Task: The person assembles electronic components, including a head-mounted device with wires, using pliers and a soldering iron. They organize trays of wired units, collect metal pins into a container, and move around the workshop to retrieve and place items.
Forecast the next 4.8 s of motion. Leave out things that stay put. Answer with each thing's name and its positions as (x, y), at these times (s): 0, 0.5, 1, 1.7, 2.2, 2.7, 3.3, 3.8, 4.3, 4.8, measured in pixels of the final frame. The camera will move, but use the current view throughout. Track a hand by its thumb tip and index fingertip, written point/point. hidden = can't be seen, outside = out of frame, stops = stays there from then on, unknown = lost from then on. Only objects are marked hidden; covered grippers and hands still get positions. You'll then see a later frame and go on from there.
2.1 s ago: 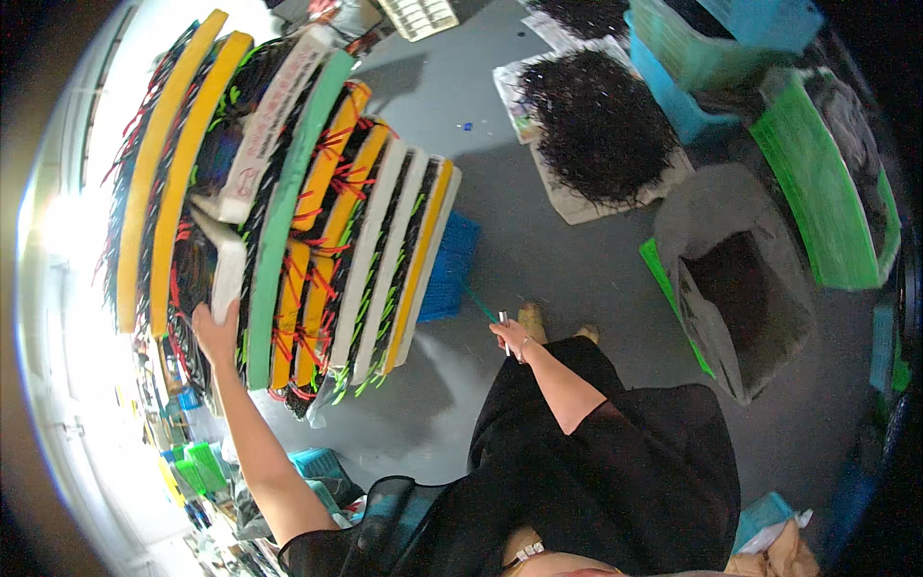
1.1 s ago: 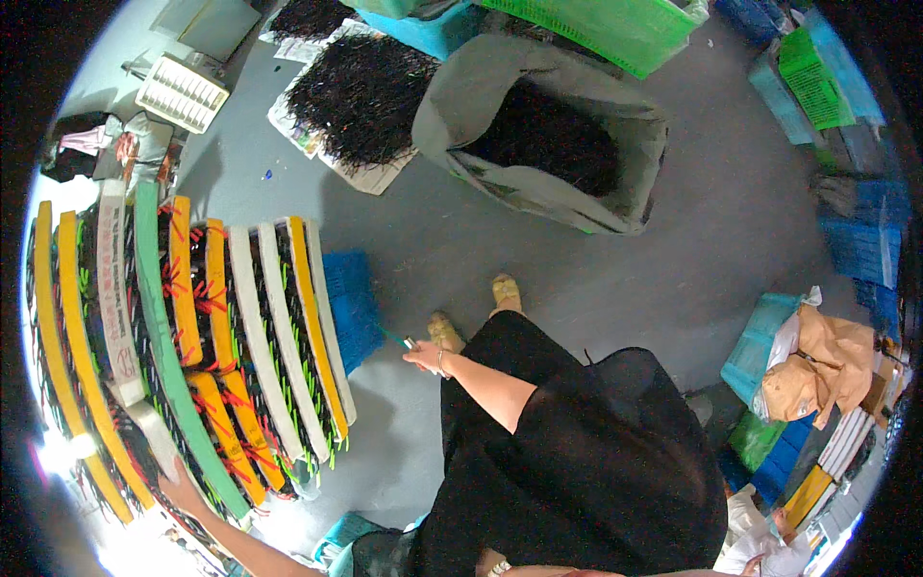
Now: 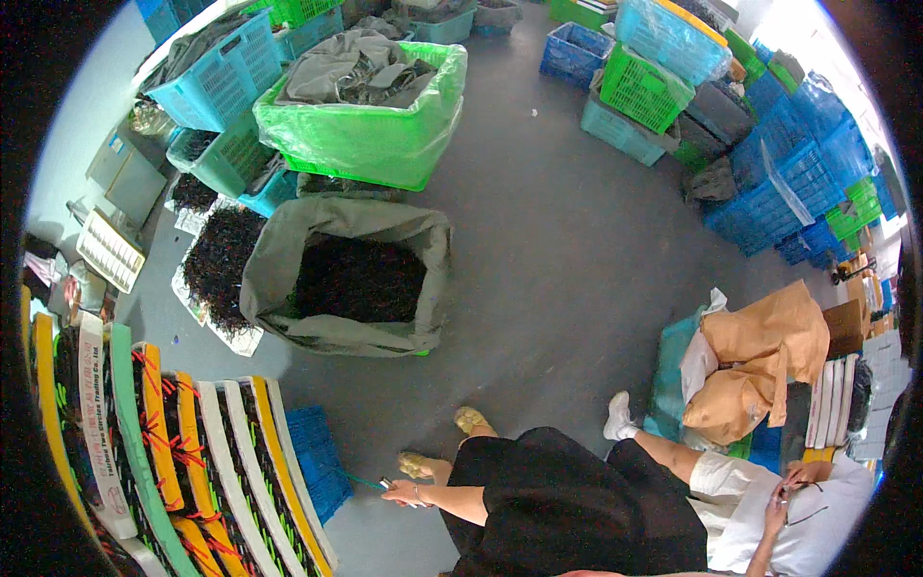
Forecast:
stack of sunglasses trays on a blue crate: (180, 462) (215, 444) (250, 490) (246, 511) (226, 495) (234, 495) (236, 501) (336, 376) (257, 408) (295, 342)
green metal pulling hook: (366, 482) (427, 480) (467, 489) (475, 467) (474, 457) (509, 431) (527, 399) (535, 352) (546, 288) (539, 244)
right hand: (386, 502)/(398, 503) (442, 497)/(451, 498) (477, 507)/(481, 505) (506, 490)/(521, 490) (499, 476)/(507, 472) (535, 446)/(543, 444) (547, 410)/(550, 414) (558, 367)/(555, 371) (573, 294)/(572, 301) (571, 245)/(575, 246)

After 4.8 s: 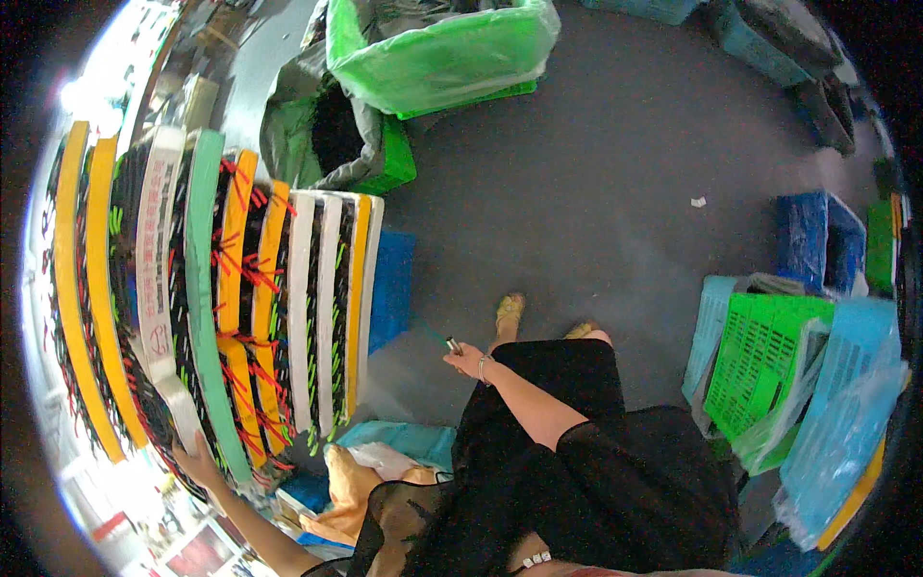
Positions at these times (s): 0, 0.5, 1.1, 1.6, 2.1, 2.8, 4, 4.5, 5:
stack of sunglasses trays on a blue crate: (231, 310) (236, 313) (238, 316) (239, 333) (248, 326) (295, 305) (373, 275) (371, 337) (361, 367)
green metal pulling hook: (434, 335) (444, 328) (451, 305) (494, 292) (498, 272) (571, 242) (666, 213) (672, 256) (674, 255)
left hand: (193, 432)/(174, 438) (195, 431)/(176, 437) (201, 440)/(180, 449) (194, 440)/(174, 455) (196, 434)/(170, 454) (252, 427)/(217, 467) (344, 530)/(270, 576) outside unknown
right hand: (442, 358)/(453, 360) (456, 353)/(466, 355) (461, 316)/(472, 319) (510, 304)/(520, 304) (532, 273)/(542, 274) (592, 234)/(599, 232) (677, 228)/(682, 228) (689, 255)/(694, 256) (708, 264)/(711, 262)

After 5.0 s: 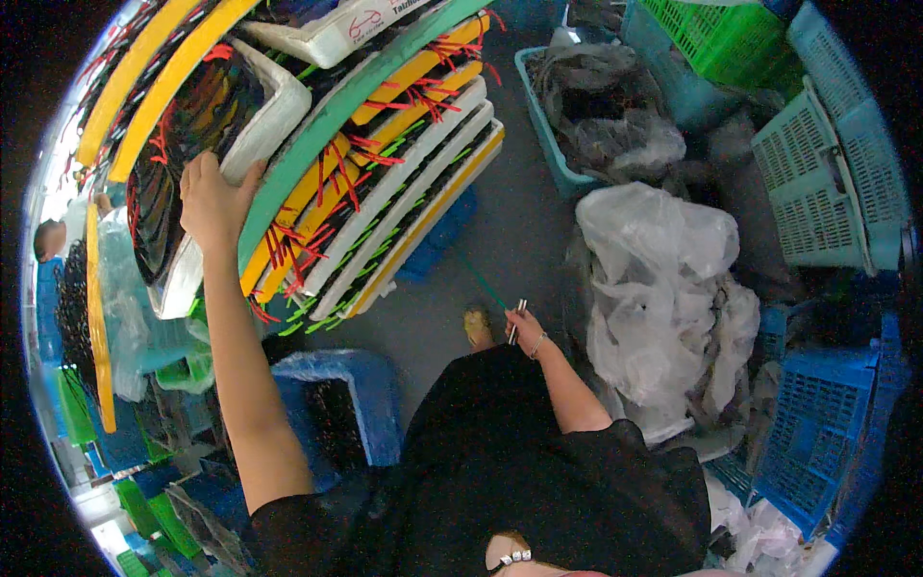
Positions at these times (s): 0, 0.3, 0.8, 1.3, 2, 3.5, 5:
stack of sunglasses trays on a blue crate: (310, 151) (314, 159) (329, 165) (356, 113) (369, 82) (371, 101) (371, 101)
green metal pulling hook: (487, 286) (485, 294) (478, 319) (458, 356) hidden (423, 345) (303, 540)
left hand: (252, 165)/(210, 160) (241, 183)/(196, 178) (225, 215)/(180, 207) (194, 258)/(164, 229) (224, 124)/(223, 107) (435, 551)/(432, 550) (293, 537)/(300, 534)
right hand: (505, 314)/(510, 318) (502, 317)/(506, 321) (487, 344)/(491, 351) (480, 369)/(483, 374) (480, 319)/(484, 328) (417, 319)/(416, 333) (299, 395)/(298, 386)

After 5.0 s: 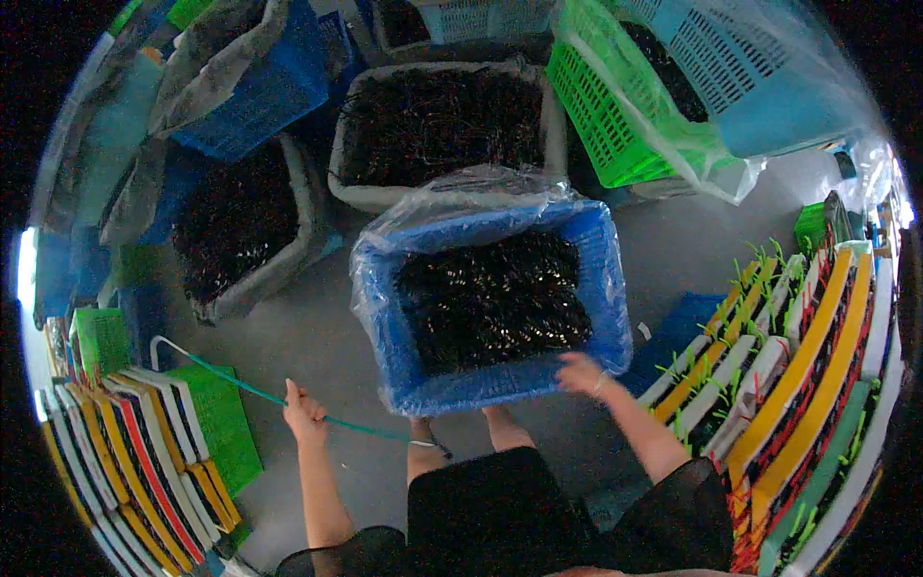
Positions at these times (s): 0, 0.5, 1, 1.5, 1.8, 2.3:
green metal pulling hook: (296, 407) (397, 335) (400, 313) (366, 291) (321, 300) (298, 319)
plastic-lined blue crate of black parts: (493, 300) (496, 298) (494, 306) (487, 311) (482, 312) (472, 318)
left hand: (286, 380)/(302, 393) (358, 360)/(345, 355) (381, 336)/(355, 320) (371, 323)/(348, 320) (365, 329)/(351, 325) (348, 353)/(343, 344)
right hand: (565, 382)/(565, 360) (567, 378)/(566, 373) (625, 338)/(636, 330) (611, 295)/(625, 297) (612, 286)/(615, 296) (614, 302)/(617, 313)

